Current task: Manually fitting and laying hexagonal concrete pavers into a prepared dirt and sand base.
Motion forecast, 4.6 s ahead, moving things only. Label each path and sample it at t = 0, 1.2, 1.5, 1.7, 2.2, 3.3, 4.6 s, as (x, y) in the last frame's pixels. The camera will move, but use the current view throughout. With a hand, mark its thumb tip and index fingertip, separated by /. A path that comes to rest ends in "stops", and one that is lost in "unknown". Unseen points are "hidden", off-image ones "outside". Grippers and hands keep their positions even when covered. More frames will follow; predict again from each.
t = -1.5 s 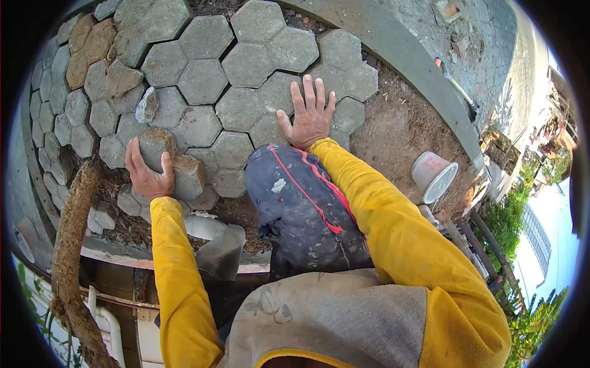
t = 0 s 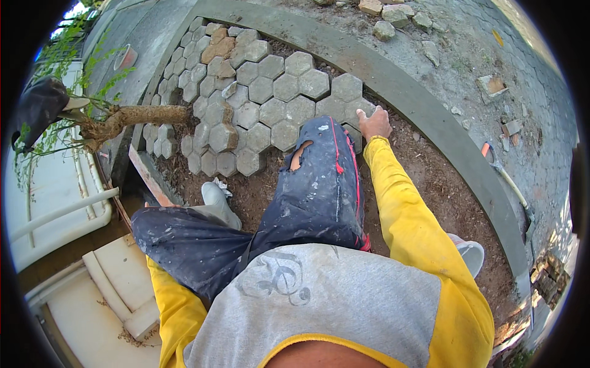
left hand: (140, 203)/(171, 203) (306, 88)/(314, 80) (342, 86)/(342, 79) (344, 87)/(343, 79) (329, 95)/(337, 77) (267, 123)/(277, 108) (221, 123)/(240, 125)
right hand: (360, 112)/(376, 110) (360, 114)/(376, 119) (362, 114)/(382, 117) (364, 115)/(382, 117) (359, 114)/(381, 111) (349, 126)/(371, 132) (351, 137)/(364, 130)

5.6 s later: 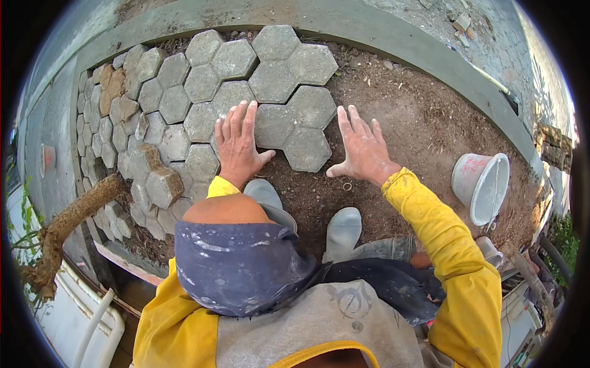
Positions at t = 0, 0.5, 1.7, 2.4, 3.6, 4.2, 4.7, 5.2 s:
left hand: (270, 151)/(254, 103) (259, 146)/(243, 99) (261, 92)/(245, 51) (287, 46)/(271, 22) (274, 67)/(269, 39) (280, 71)/(272, 42) (272, 145)/(255, 106) (263, 148)/(240, 106)
right hand: (334, 170)/(346, 107) (296, 167)/(315, 118) (306, 59)/(332, 43) (303, 62)/(330, 42) (275, 113)/(292, 78) (282, 119)/(293, 84) (309, 102)/(324, 75) (293, 121)/(320, 88)

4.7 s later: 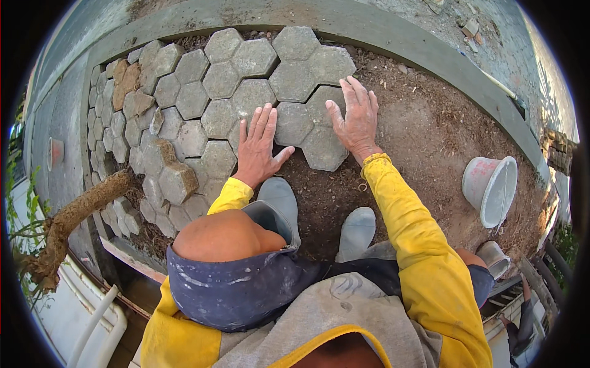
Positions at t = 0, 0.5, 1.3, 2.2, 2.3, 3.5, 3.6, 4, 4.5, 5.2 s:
gray three-hexagon paver with dirt-stained sides: (168, 172) (168, 172) (162, 173) (366, 188) (404, 189) (454, 197) (450, 197) (442, 200) (436, 200) (365, 227)
left hand: (289, 146)/(273, 108) (279, 149)/(259, 107) (167, 155)/(137, 151) (277, 146)/(221, 58) (301, 150)/(253, 53) (397, 128)/(385, 135) (392, 124)/(386, 134) (378, 138)/(386, 140) (375, 144)/(384, 137) (296, 179)/(302, 182)
right hand: (326, 106)/(341, 81) (310, 124)/(336, 92) (411, 124)/(409, 94) (345, 193)/(337, 130) (344, 199)/(337, 128) (411, 201)/(404, 182) (410, 204)/(402, 185) (410, 205)/(400, 182) (413, 208)/(400, 188) (368, 213)/(346, 180)

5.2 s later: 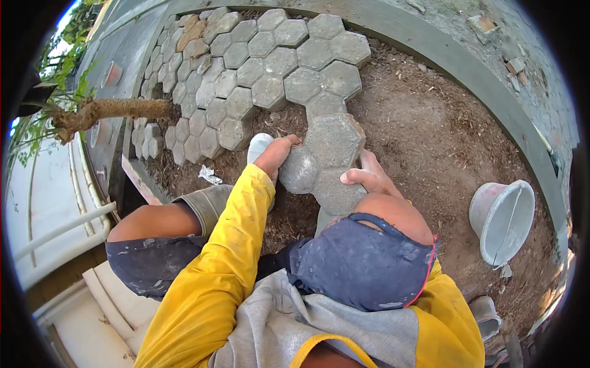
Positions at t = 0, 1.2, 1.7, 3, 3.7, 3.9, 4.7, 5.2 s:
gray three-hexagon paver with dirt-stained sides: (325, 166) (285, 147) (287, 147) (280, 142) (283, 145) (286, 151) (284, 144) (282, 144)
left hand: (299, 138)/(305, 146) (250, 147)/(245, 143) (259, 141)/(267, 140) (265, 147)/(242, 142) (270, 152)/(268, 160) (272, 160)/(279, 168) (282, 162)/(295, 166) (267, 171)/(251, 157)
right hand: (346, 174)/(341, 147) (298, 176)/(317, 166) (290, 146)/(307, 142) (297, 150)/(312, 176) (298, 151)/(310, 168) (298, 152)/(307, 166) (298, 156)/(314, 135) (295, 184)/(309, 139)

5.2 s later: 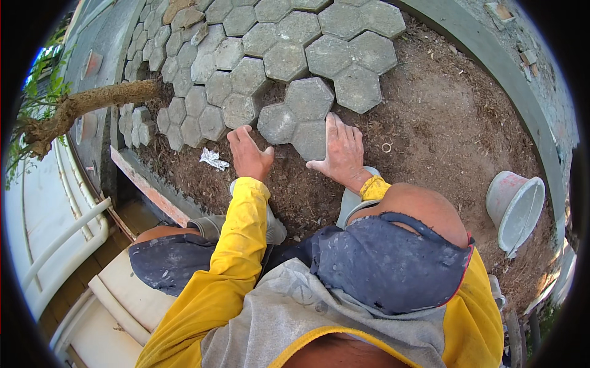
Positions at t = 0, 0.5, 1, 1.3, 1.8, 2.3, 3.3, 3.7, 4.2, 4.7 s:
gray three-hexagon paver with dirt-stained sides: (299, 119) (301, 121) (282, 122) (282, 119) (278, 120) (289, 116) stops
left hand: (278, 149)/(258, 134) (285, 142)/(275, 107) (283, 151)/(254, 126) (282, 149)/(253, 121) (281, 151)/(254, 113) (267, 96)/(247, 76) (273, 76)/(260, 65) (273, 77)/(258, 65) (229, 131)/(227, 120) (205, 350)/(211, 346)
right hand: (313, 163)/(331, 114) (315, 162)/(329, 117) (316, 153)/(301, 109) (313, 153)/(298, 108) (308, 156)/(294, 113) (321, 112)/(323, 75) (340, 90)/(334, 59) (336, 85)/(332, 55) (383, 159)/(395, 136) (370, 355)/(370, 346)

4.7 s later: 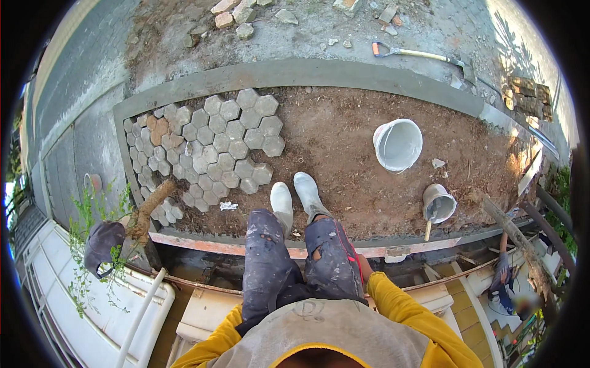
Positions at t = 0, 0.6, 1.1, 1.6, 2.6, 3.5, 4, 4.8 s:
left hand: (269, 297)/(272, 296) (237, 222)/(238, 227) (230, 107)/(224, 116) (275, 7)/(266, 13) unknown
right hand: (349, 261)/(351, 259) (377, 186)/(377, 184) (375, 167)/(370, 170) (378, 81)/(398, 112) (376, 18)/(378, 32) outside unknown

